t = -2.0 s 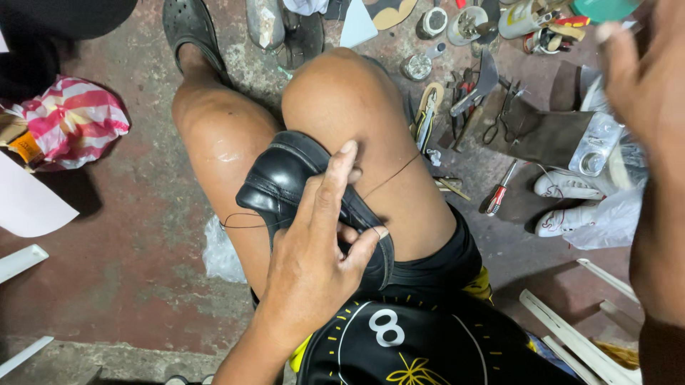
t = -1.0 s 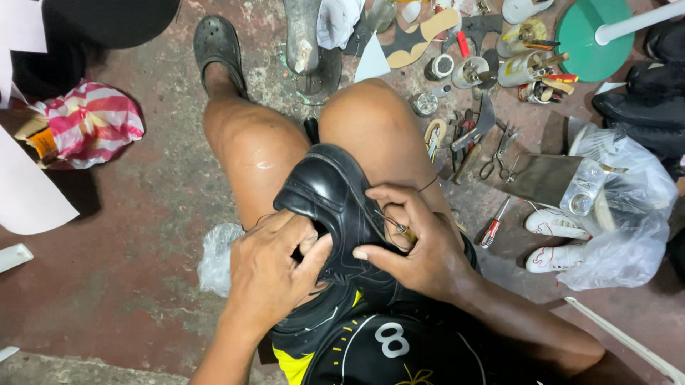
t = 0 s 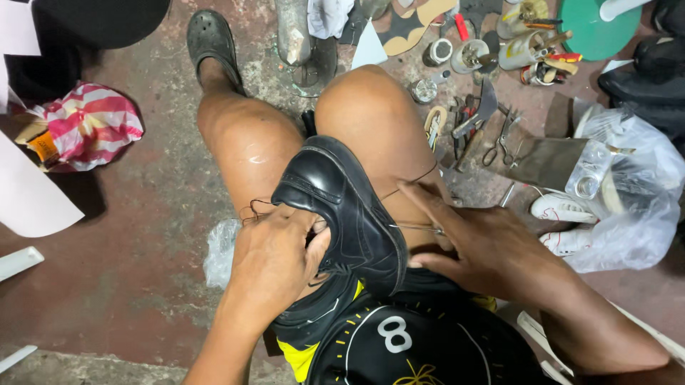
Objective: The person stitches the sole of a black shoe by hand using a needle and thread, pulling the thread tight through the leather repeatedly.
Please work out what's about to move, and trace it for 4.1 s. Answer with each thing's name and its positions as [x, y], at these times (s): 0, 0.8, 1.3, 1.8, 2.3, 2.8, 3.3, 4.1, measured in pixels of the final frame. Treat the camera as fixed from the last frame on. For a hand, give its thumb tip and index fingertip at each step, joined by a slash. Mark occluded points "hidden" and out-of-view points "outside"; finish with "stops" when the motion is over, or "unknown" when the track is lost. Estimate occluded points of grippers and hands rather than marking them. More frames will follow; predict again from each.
black leather shoe: [345, 216] [349, 212] [336, 206] [337, 203] [346, 219] [348, 217] [349, 216] [342, 211]
stitching awl: [428, 229] [444, 202] [396, 215] [397, 202] [398, 218] [392, 215] [388, 208] [381, 204]
black thread: [412, 180] [410, 209] [423, 168] [425, 162] [414, 187] [416, 188] [266, 208] [255, 213]
left hand: [325, 234]/[315, 225] [317, 228]/[317, 217] [324, 232]/[314, 242] [322, 230]/[310, 231] [314, 217]/[310, 217] [318, 213]/[314, 214] [318, 212]/[315, 211] [313, 228]/[308, 226]
right hand: [416, 267]/[403, 174] [427, 205]/[436, 211] [369, 224]/[384, 226] [372, 203]/[379, 208] [416, 227]/[400, 207] [413, 232]/[391, 205] [411, 217]/[386, 202] [383, 205]/[392, 198]

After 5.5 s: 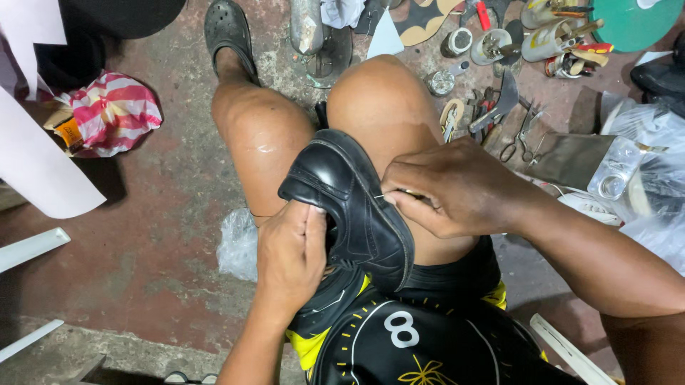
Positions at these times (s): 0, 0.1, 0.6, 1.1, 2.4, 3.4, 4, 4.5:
black leather shoe: [353, 209] [353, 211] [349, 205] [349, 201] [368, 188] [337, 181] [332, 186] [346, 199]
stitching awl: [401, 194] [401, 196] [384, 195] [386, 189] [405, 188] [406, 166] [415, 210] [423, 210]
black thread: [260, 216] [259, 220] [260, 213] [258, 213] [389, 190] [401, 195] [407, 166] [416, 155]
left hand: [318, 209]/[319, 210] [325, 207]/[323, 216] [328, 216]/[326, 211] [329, 217]/[322, 216] [384, 199]/[388, 185] [417, 228]/[380, 137] [411, 227]/[376, 137] [324, 218]/[312, 211]
right hand: [395, 202]/[397, 192] [393, 203]/[396, 192] [388, 201]/[393, 190] [394, 201]/[405, 184] [414, 204]/[416, 183] [417, 177]/[421, 171] [436, 206]/[422, 178] [379, 244]/[386, 177]

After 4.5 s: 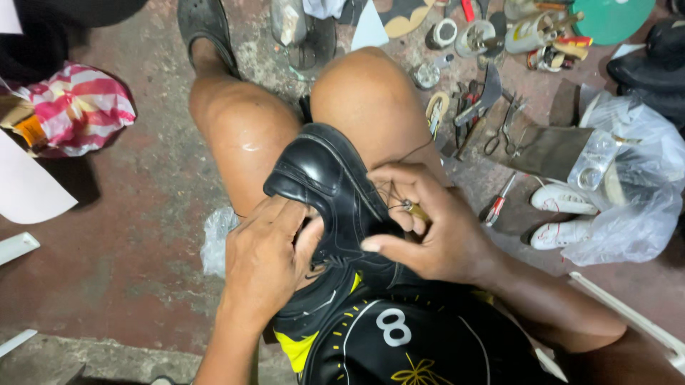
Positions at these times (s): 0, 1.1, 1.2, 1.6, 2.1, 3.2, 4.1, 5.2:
black leather shoe: [337, 201] [375, 219] [382, 220] [327, 219] [330, 210] [336, 200] [335, 200] [332, 207]
stitching awl: [414, 211] hidden hidden [381, 197] [409, 186] [372, 195] [371, 188] [383, 188]
black thread: [407, 156] [307, 174] [300, 176] [279, 171] [247, 164] [254, 155] [254, 155] [248, 179]
left hand: [316, 220]/[303, 213] [355, 220]/[343, 211] [363, 221]/[348, 223] [299, 225]/[299, 218] [314, 224]/[302, 231] [332, 210]/[312, 225] [336, 211]/[310, 234] [187, 226]/[207, 232]
right hand: [371, 245]/[377, 178] [350, 222]/[355, 164] [342, 210]/[347, 162] [363, 202]/[371, 185] [392, 190]/[396, 201] [396, 211]/[373, 188] [396, 203]/[382, 190] [358, 197]/[379, 187]

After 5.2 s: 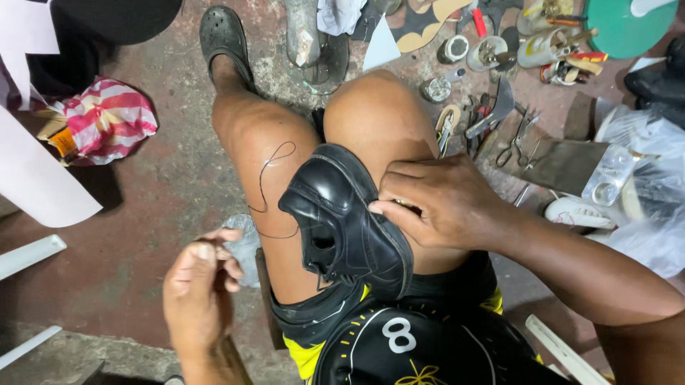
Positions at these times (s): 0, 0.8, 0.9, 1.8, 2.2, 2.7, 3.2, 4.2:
black leather shoe: [348, 221] [348, 231] [349, 235] [350, 240] [347, 235] [352, 239] [347, 241] [350, 229]
stitching awl: [398, 203] [404, 203] [405, 205] [409, 213] [409, 208] [410, 211] [377, 218] [399, 198]
black thread: [265, 192] [266, 231] [265, 233] [257, 232] [250, 227] [243, 234] [251, 234] [265, 234]
left hand: [206, 238]/[226, 244] [264, 246]/[267, 246] [202, 240]/[205, 240] [172, 262]/[182, 262] [207, 255]/[207, 247] [299, 266]/[299, 270] [320, 237]/[316, 243] [326, 227]/[324, 229]
right hand: [374, 212]/[394, 202] [391, 214]/[392, 204] [391, 214]/[391, 206] [392, 222]/[394, 212] [391, 220]/[393, 212] [391, 218]/[392, 209] [381, 228]/[385, 218] [383, 222]/[426, 198]

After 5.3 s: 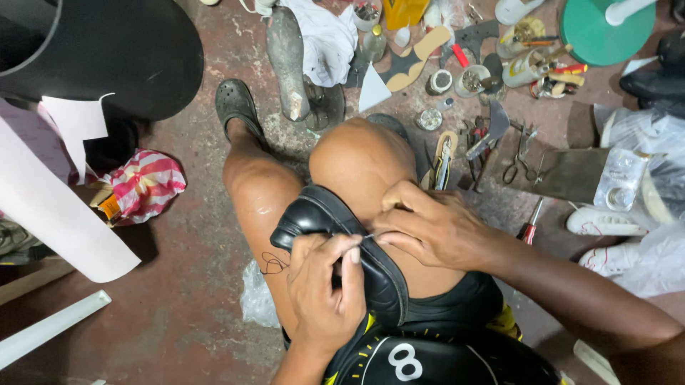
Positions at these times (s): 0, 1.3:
black leather shoe: [342, 251] [313, 255]
left hand: [352, 248]/[354, 237] [380, 269]/[333, 199]
right hand: [384, 253]/[380, 226] [432, 227]/[414, 198]

